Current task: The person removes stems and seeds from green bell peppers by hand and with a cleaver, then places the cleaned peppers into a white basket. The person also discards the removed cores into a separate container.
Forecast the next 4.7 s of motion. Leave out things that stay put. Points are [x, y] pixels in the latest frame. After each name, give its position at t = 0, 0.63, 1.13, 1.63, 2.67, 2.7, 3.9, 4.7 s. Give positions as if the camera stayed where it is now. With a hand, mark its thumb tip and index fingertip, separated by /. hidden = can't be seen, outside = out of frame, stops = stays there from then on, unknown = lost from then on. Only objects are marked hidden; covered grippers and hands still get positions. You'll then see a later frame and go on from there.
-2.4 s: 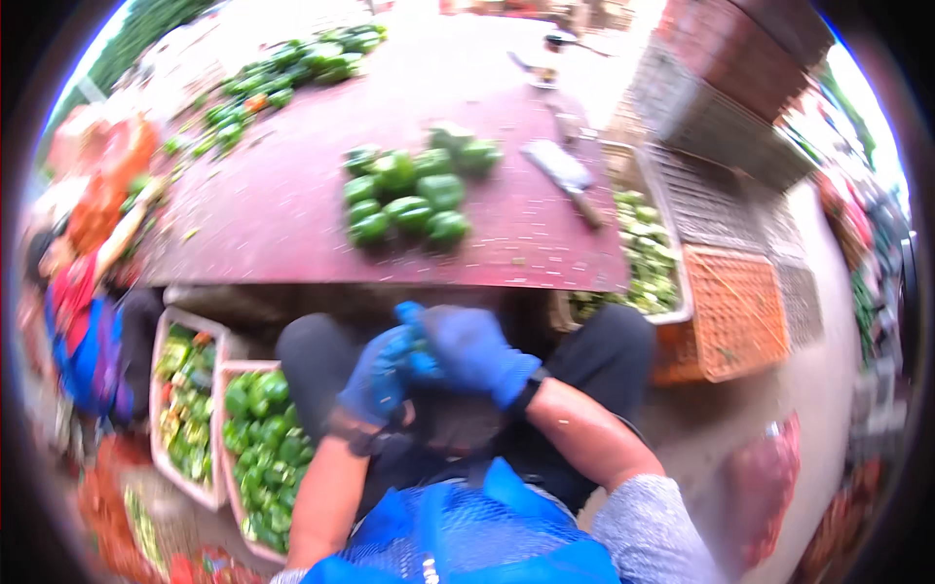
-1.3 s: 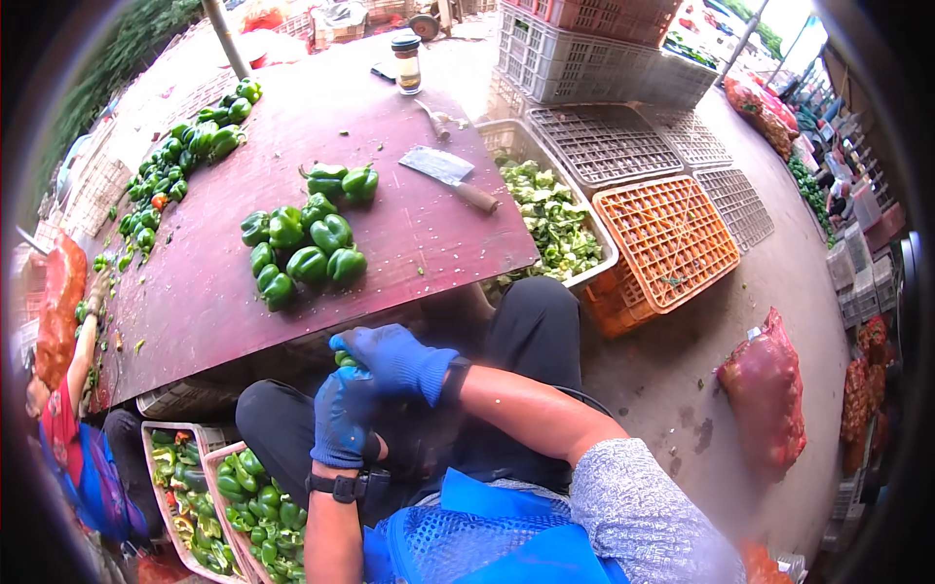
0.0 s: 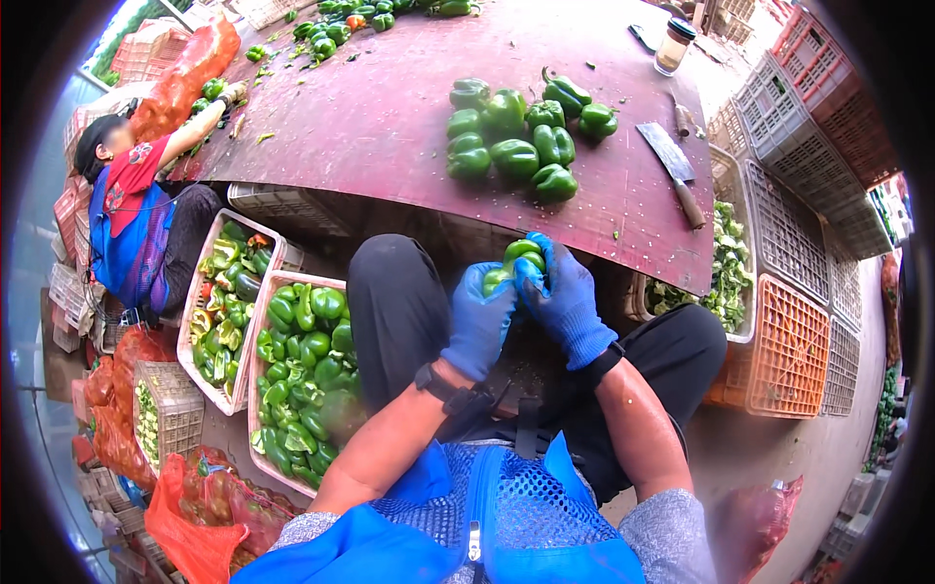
green bell pepper: [514, 264] [524, 271] [526, 275] [528, 268] [550, 250] [548, 251] [506, 280] [508, 273]
left hand: [515, 280]/[505, 269] [508, 278]/[509, 264] [513, 291]/[514, 270] [524, 297]/[515, 274] [513, 313]/[506, 296] [510, 308]/[502, 293] [514, 280]/[499, 261] [512, 271]/[505, 253]
right hand: [522, 270]/[535, 237] [538, 247]/[532, 238] [540, 246]/[533, 240] [526, 254]/[531, 247] [550, 232]/[548, 232] [548, 237]/[544, 235] [513, 289]/[523, 285] [528, 279]/[529, 274]

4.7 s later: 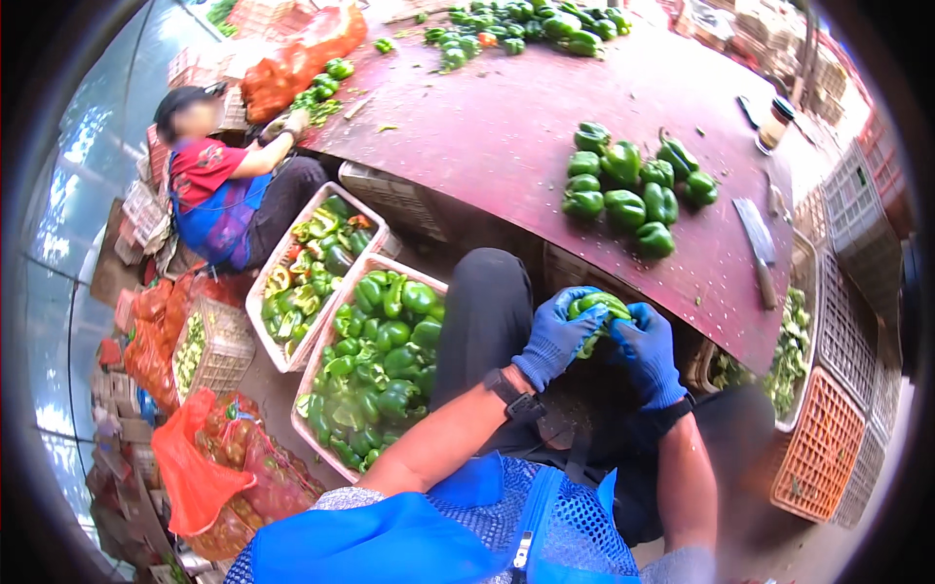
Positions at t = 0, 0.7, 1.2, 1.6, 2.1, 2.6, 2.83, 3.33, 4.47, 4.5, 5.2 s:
green bell pepper: [596, 312] [608, 309] [611, 311] [418, 266] [300, 342] hidden hidden hidden hidden hidden hidden
left hand: [601, 312]/[598, 294] [606, 304]/[604, 292] [608, 315]/[602, 295] [406, 269]/[419, 251] [306, 343]/[293, 331] [356, 342]/[342, 335] [356, 345]/[337, 334] [348, 343]/[331, 323] [342, 354]/[334, 344] [342, 354]/[333, 344] [366, 303]/[355, 278]
right hand: [612, 323]/[614, 318] [626, 317]/[633, 312] [649, 311]/[660, 316] [816, 265]/[823, 251] [794, 270]/[793, 272] [734, 255]/[735, 244] [715, 252]/[715, 241] [704, 251]/[705, 241] [682, 184]/[703, 167] [675, 183]/[696, 167] [643, 177]/[668, 165]

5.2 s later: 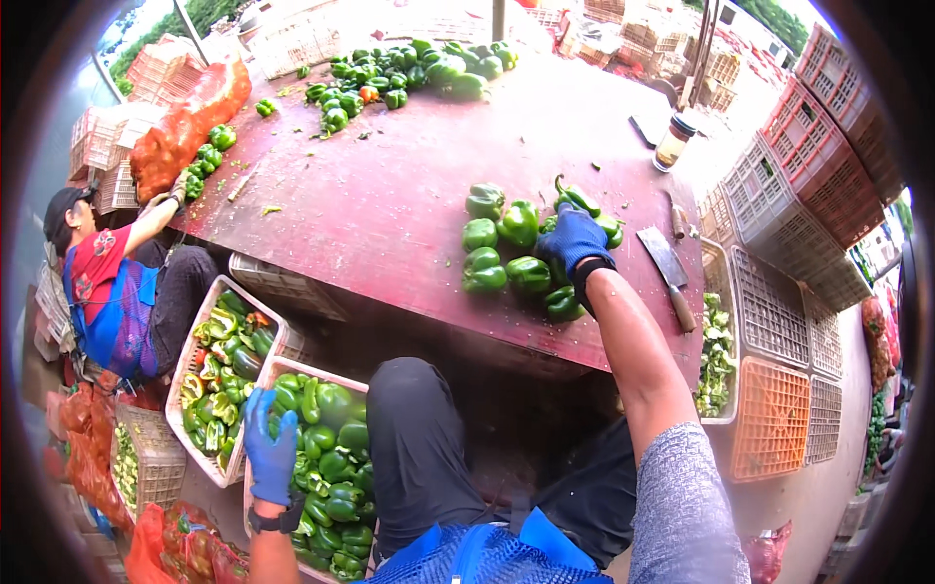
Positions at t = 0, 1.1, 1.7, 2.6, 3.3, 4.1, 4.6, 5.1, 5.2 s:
green bell pepper: [554, 229] [531, 388] [519, 401] [516, 413] [521, 409] [535, 414] [522, 420] stops
left hand: [285, 419]/[268, 394] [520, 387]/[527, 374] [512, 395]/[528, 389] [513, 405]/[525, 403] [519, 402]/[535, 400] [516, 421]/[534, 401] [493, 421]/[510, 401] [527, 425]/[526, 390] [523, 418]/[525, 391]
right hand: [543, 232]/[567, 213] [519, 414]/[531, 341] [513, 415]/[517, 363] [515, 423]/[506, 385] [515, 418]/[510, 375] [551, 370]/[530, 352] [552, 368]/[533, 355] [537, 374]/[534, 379] [536, 375]/[537, 380]

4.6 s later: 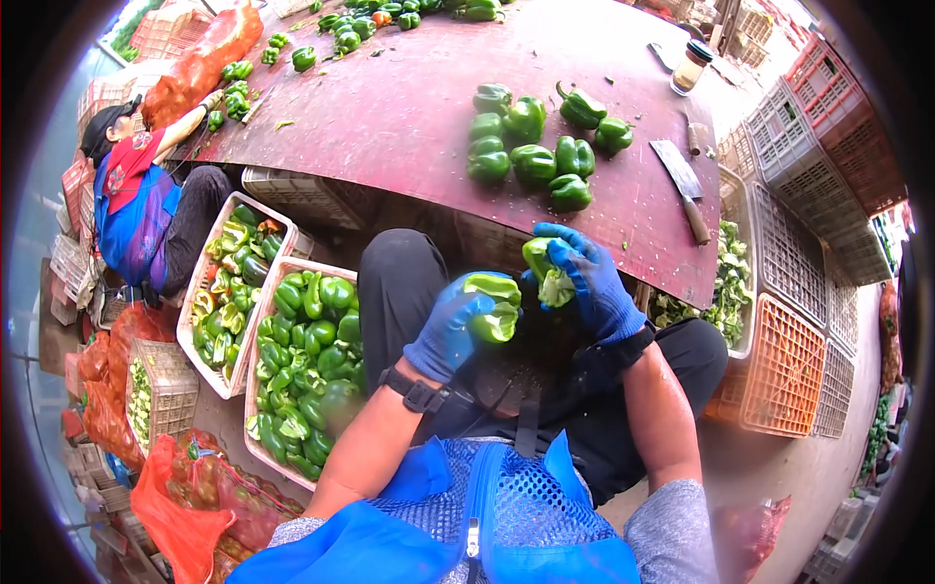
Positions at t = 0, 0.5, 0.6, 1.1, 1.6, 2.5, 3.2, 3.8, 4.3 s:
green bell pepper: [519, 292] [524, 309] [521, 307] [520, 307] [506, 290] [510, 304] [512, 301] [506, 298] [474, 305]
left hand: [490, 296]/[510, 280] [527, 308]/[529, 276] [523, 301]/[528, 276] [522, 295]/[535, 277] [502, 278]/[510, 256] [509, 293]/[511, 272] [507, 288]/[515, 273] [500, 287]/[521, 272] [466, 288]/[490, 268]
right hand: [554, 244]/[536, 236] [539, 255]/[538, 267] [538, 257]/[541, 269] [546, 257]/[551, 258] [528, 290]/[532, 268] [528, 296]/[534, 281] [533, 287]/[539, 270] [545, 288]/[538, 270] [726, 251]/[731, 240]

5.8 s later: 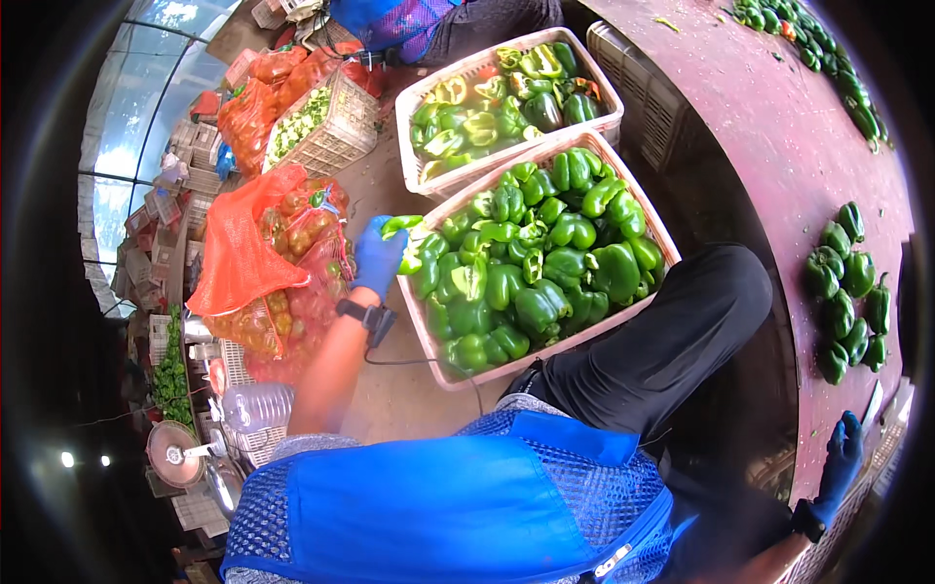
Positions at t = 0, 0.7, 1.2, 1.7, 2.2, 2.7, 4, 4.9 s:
long-stemmed green bell pepper: [877, 307] [877, 307] [877, 307] [880, 300] [890, 312] [841, 416] [817, 434] [831, 462]
cleaver with wooden handle: [872, 407] [872, 407] [872, 407] [872, 407] [872, 407] [872, 407] [838, 438] [809, 451]
left hand: [408, 231]/[396, 219] [484, 226]/[462, 202] [456, 214]/[437, 197] [518, 186]/[513, 153] [836, 281]/[837, 215] [820, 428]/[838, 388] [793, 436]/[830, 402] [809, 457]/[837, 435]
right hand: [841, 429]/[848, 415] [822, 439]/[829, 429] [867, 376]/[879, 384] [867, 305]/[882, 306] [866, 322]/[888, 316] [850, 422]/[859, 406] [802, 482]/[819, 482] [767, 492]/[796, 489]

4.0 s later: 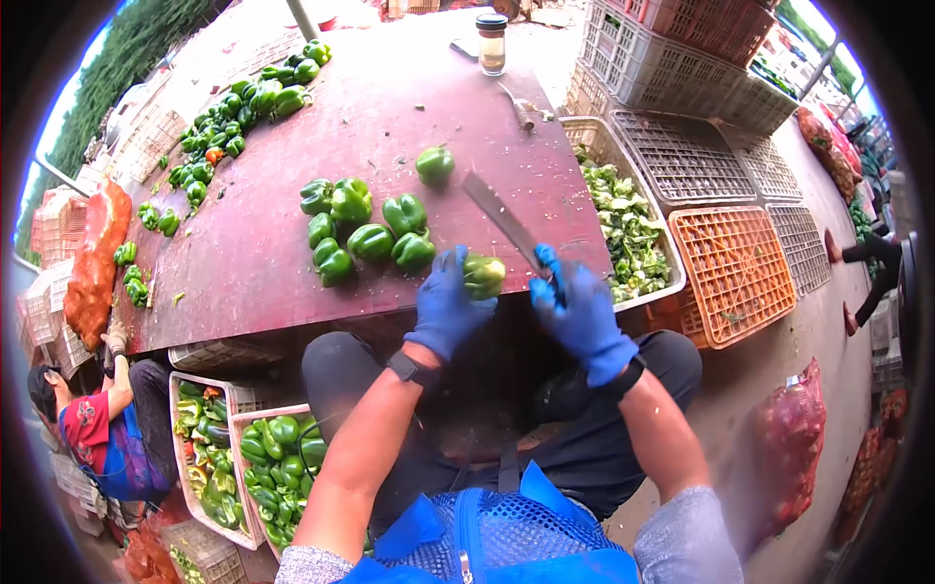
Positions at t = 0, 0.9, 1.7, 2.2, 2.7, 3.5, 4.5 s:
long-stemmed green bell pepper: [481, 274] [500, 262] [484, 241] [476, 262] [476, 268] [489, 264] [489, 261]
cleaver with wooden handle: [507, 226] [507, 276] [601, 209] [560, 209] [557, 215] [527, 282] [507, 268]
left hand: [493, 296]/[462, 248] [507, 282]/[485, 244] [503, 261]/[450, 216] [496, 276]/[442, 241] [474, 277]/[450, 259] [488, 284]/[463, 272] [491, 289]/[469, 272]
right hand: [538, 284]/[545, 254] [534, 339]/[540, 297] [603, 242]/[615, 240] [566, 243]/[573, 229] [564, 253]/[572, 240] [539, 321]/[534, 308] [512, 296]/[517, 311]

